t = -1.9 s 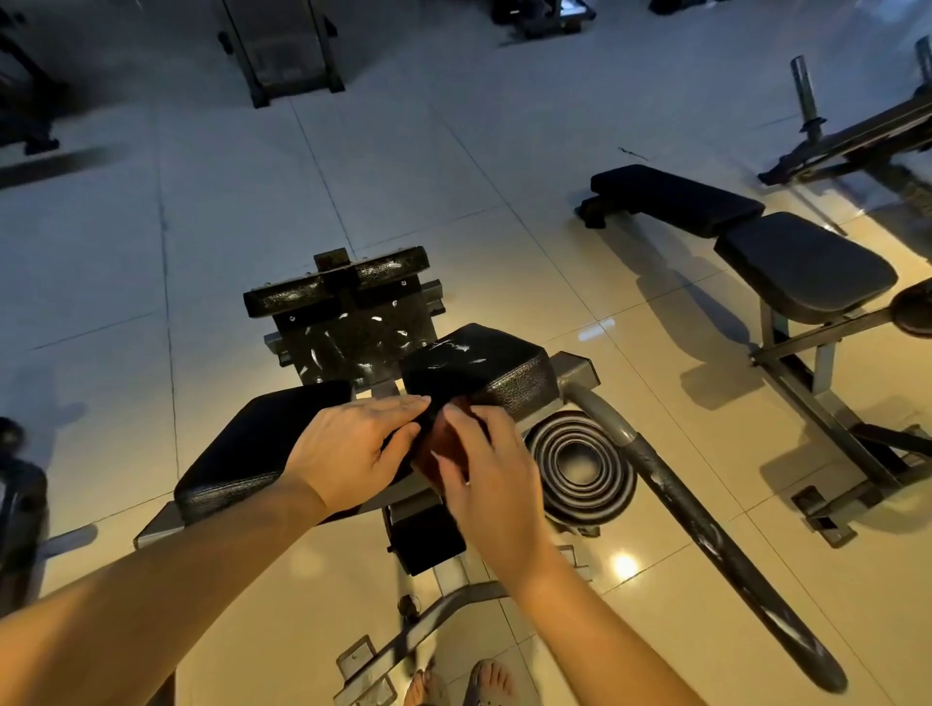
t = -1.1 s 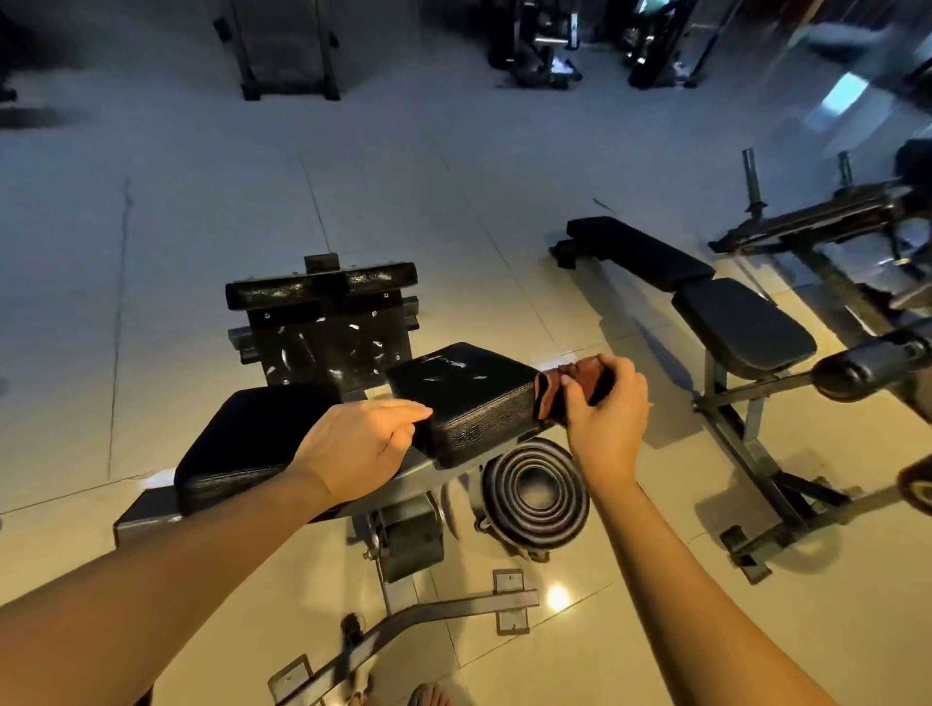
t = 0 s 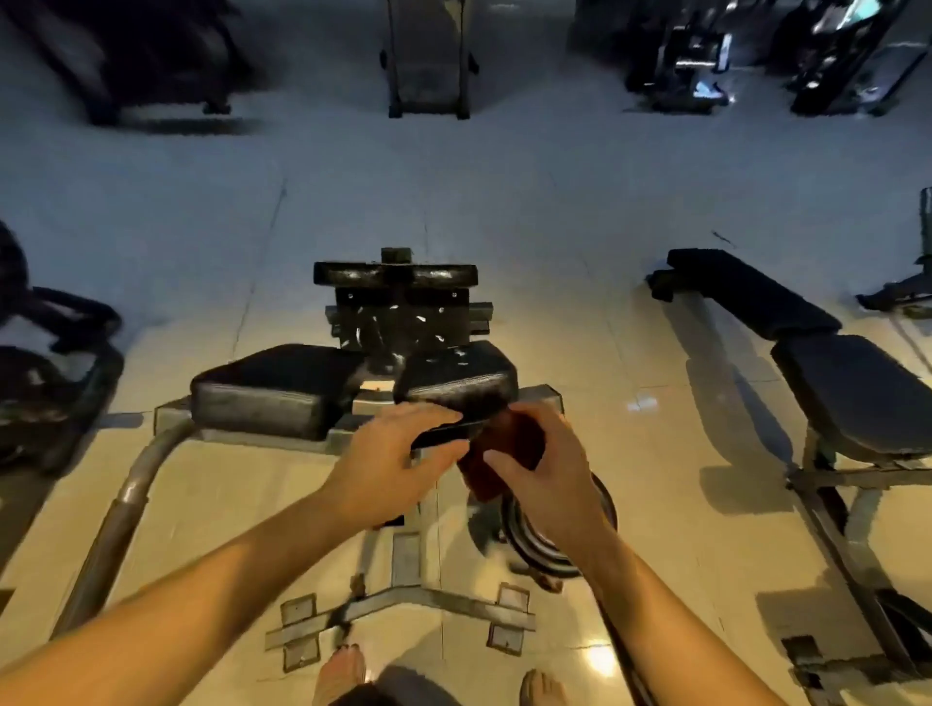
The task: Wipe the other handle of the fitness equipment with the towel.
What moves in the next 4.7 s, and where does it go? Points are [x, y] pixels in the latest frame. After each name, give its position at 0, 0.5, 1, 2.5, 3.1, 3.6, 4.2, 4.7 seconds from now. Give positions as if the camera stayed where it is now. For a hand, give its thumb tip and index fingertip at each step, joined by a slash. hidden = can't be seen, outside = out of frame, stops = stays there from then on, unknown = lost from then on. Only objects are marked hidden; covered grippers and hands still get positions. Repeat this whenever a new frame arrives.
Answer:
reddish-brown towel: [499, 448] [546, 522] [578, 591] [599, 602] [616, 605] [589, 560] [619, 608] outside
left hand: [463, 439]/[462, 415] [546, 505]/[537, 483] [590, 569]/[571, 540] [615, 602]/[614, 584] [626, 592]/[625, 568] [605, 555]/[593, 533] [631, 607]/[624, 578] outside/[675, 694]
right hand: [487, 456]/[505, 411] [557, 496]/[545, 454] [588, 546]/[591, 546] [557, 463]/[560, 477] [559, 467]/[563, 479] [563, 468]/[571, 484] [560, 469]/[566, 483] [559, 468]/[563, 479]

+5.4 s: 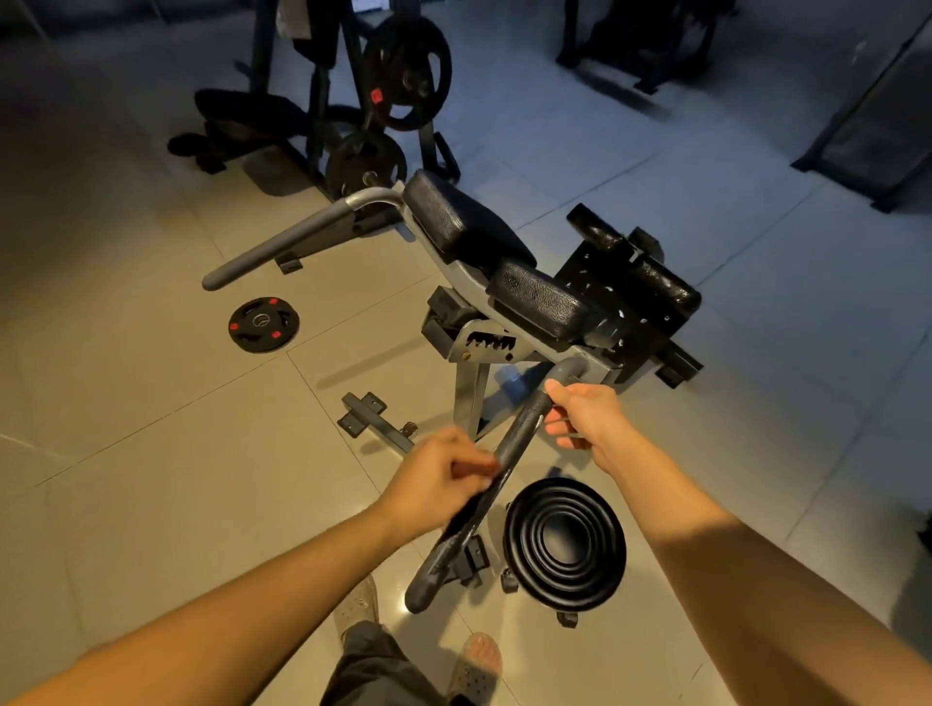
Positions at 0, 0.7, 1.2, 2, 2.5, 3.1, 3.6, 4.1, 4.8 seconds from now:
reddish-brown towel: [473, 470] [505, 415] [493, 430] [485, 458] [475, 481] [406, 570] [413, 596] [434, 632] [439, 589]
left hand: [489, 480]/[507, 464] [515, 429]/[525, 415] [509, 444]/[523, 431] [500, 465]/[513, 451] [487, 486]/[501, 477] [411, 583]/[434, 569] [412, 570]/[430, 554] [429, 612]/[422, 611] [410, 597]/[419, 597]
right hand: [548, 383]/[545, 400] [546, 381]/[545, 397] [543, 381]/[544, 398] [547, 385]/[545, 404] [547, 384]/[544, 401] [550, 415]/[546, 426] [436, 594]/[440, 574] [451, 614]/[465, 599] [429, 578]/[436, 578]

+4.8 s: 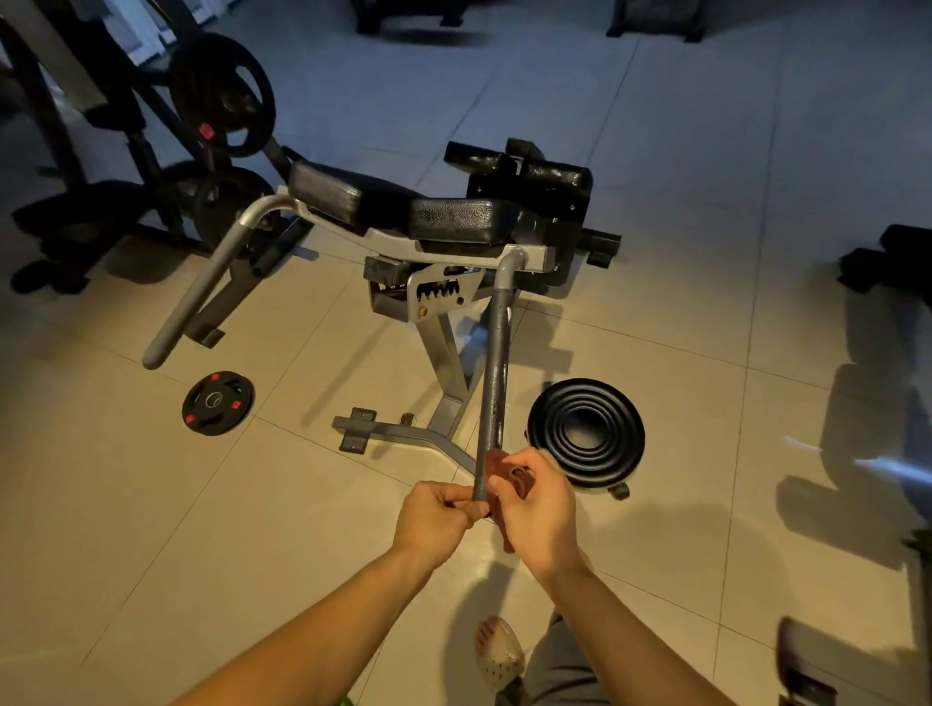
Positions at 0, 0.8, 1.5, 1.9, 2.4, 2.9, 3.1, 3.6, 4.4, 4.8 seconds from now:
reddish-brown towel: [505, 480] [516, 338] [506, 309] [498, 323] [497, 410] [497, 459] [508, 340] [503, 436] [508, 308] [503, 462]
left hand: [486, 506]/[493, 500] [490, 506]/[479, 500] [493, 506]/[471, 497] [505, 502]/[485, 496] [506, 503]/[484, 496] [502, 503]/[487, 508] stops
right hand: [493, 479]/[499, 472] [504, 341]/[513, 334] [506, 321]/[500, 306] [499, 320]/[493, 312] [497, 408]/[485, 404] [505, 470]/[490, 456] [505, 341]/[497, 329] [511, 431]/[499, 420] [504, 312]/[498, 299] [505, 465]/[493, 456]

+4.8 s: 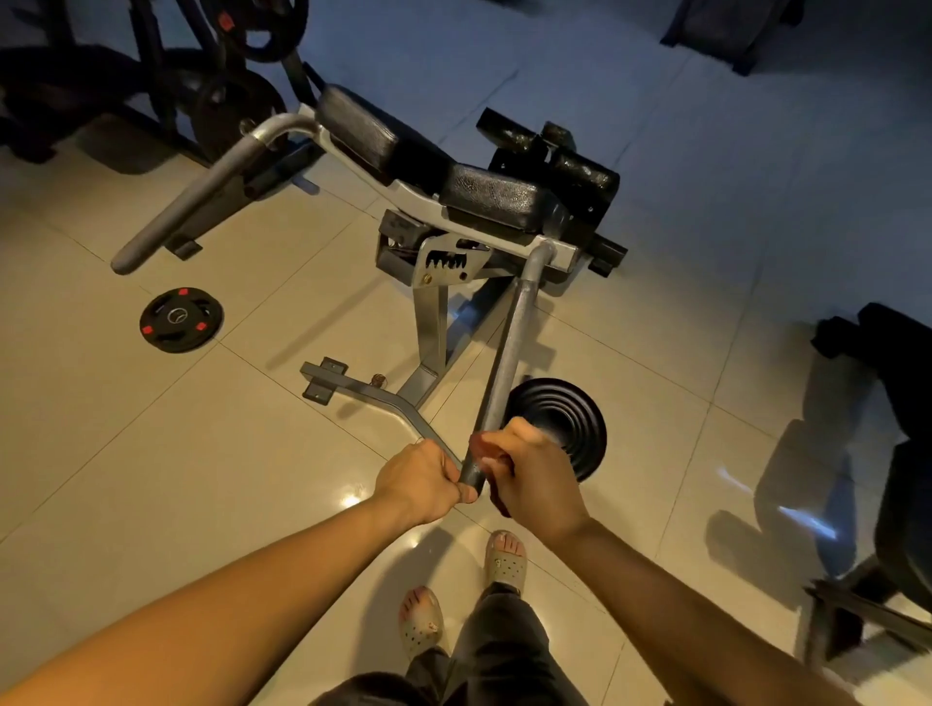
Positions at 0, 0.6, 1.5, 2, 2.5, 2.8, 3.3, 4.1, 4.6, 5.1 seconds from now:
reddish-brown towel: [488, 453] [474, 481] [526, 297] [523, 291] [505, 371] [510, 346] [524, 291] [489, 433] [488, 416] [496, 403]
right hand: [489, 456]/[479, 445] [479, 488]/[466, 470] [526, 303]/[524, 294] [521, 291]/[521, 282] [505, 373]/[498, 363] [511, 352]/[503, 344] [523, 291]/[519, 282] [492, 449]/[477, 425] [491, 425]/[484, 406] [499, 413]/[491, 402]

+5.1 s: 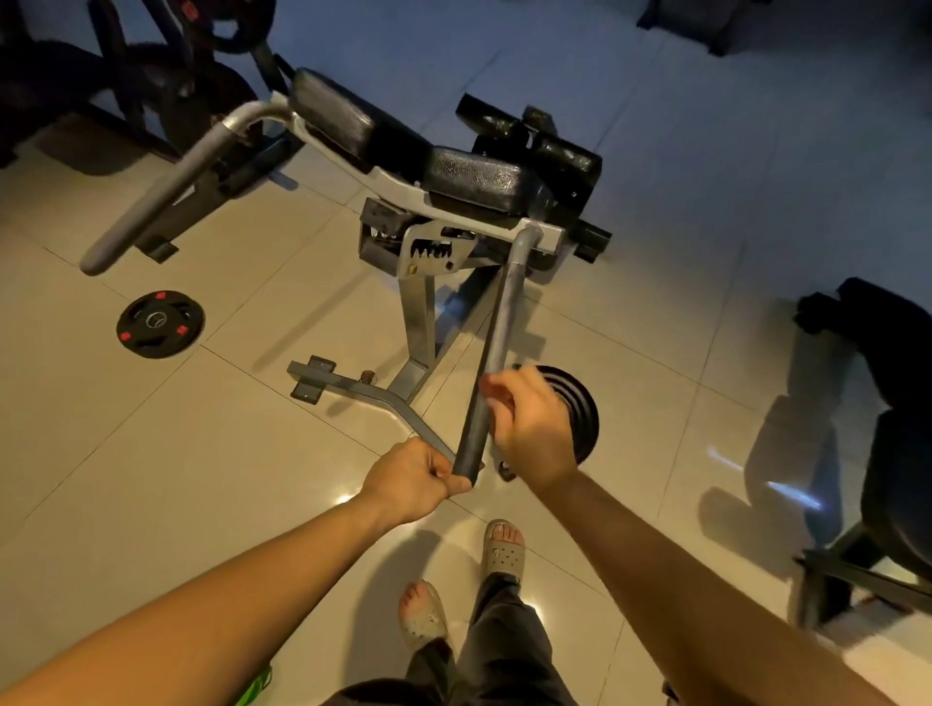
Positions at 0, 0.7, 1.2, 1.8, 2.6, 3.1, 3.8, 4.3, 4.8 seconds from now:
reddish-brown towel: [491, 389] [493, 402] [456, 355] [491, 248] [487, 286] [473, 339] [463, 389] [458, 434] [478, 381]
left hand: [468, 479]/[448, 491] [481, 400]/[471, 376] [451, 324]/[442, 311] [477, 244]/[482, 224] [489, 272]/[486, 260] [485, 336]/[485, 316] [477, 391]/[471, 366] [473, 439]/[463, 405] [492, 393]/[481, 355]
right hand: [494, 399]/[485, 388] [513, 382]/[501, 358] [490, 341]/[492, 334] [533, 229]/[535, 247] [517, 247]/[516, 259] [520, 248]/[517, 258] [524, 245]/[521, 256] [524, 248]/[519, 257] [522, 248]/[518, 265]

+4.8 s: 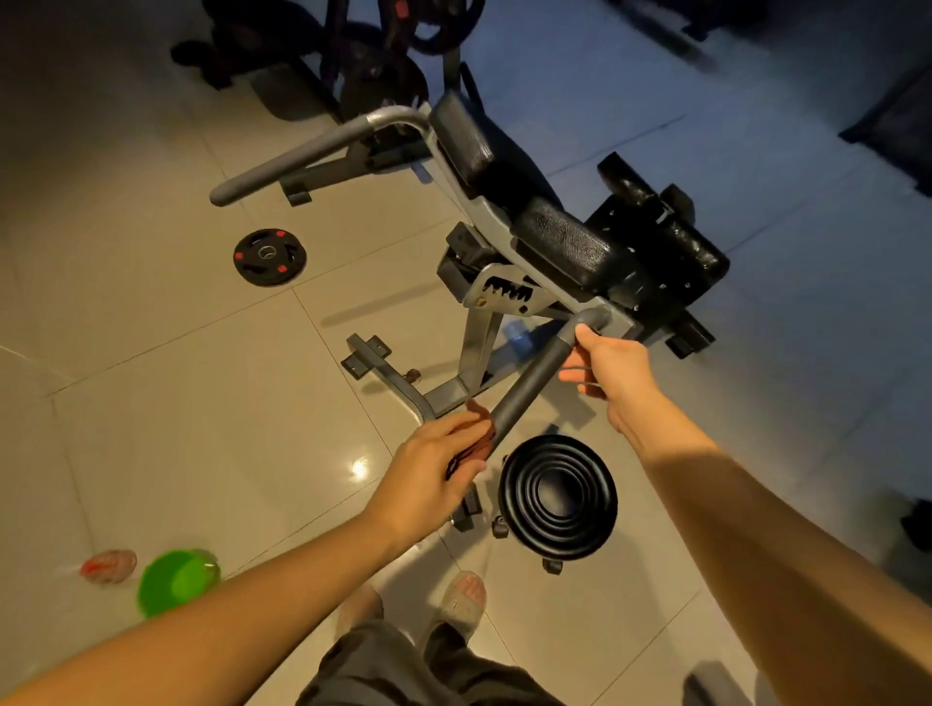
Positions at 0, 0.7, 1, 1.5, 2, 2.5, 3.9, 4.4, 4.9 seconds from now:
reddish-brown towel: [473, 444] [446, 468] [525, 378] [517, 389] [470, 437] [462, 464] [495, 406] [442, 478] [488, 428]
left hand: [481, 463]/[489, 419] [463, 486]/[461, 448] [534, 391]/[536, 363] [528, 400]/[531, 370] [485, 450]/[495, 420] [457, 487]/[478, 448] [506, 414]/[532, 391] [446, 483]/[469, 458] [492, 447]/[506, 411]
right hand: [579, 331]/[569, 345] [561, 348]/[558, 361] [558, 346]/[562, 358] [557, 345]/[563, 356] [561, 348]/[563, 356] [562, 349]/[562, 360] [560, 346]/[557, 362] [565, 348]/[559, 368] [567, 353]/[563, 366]

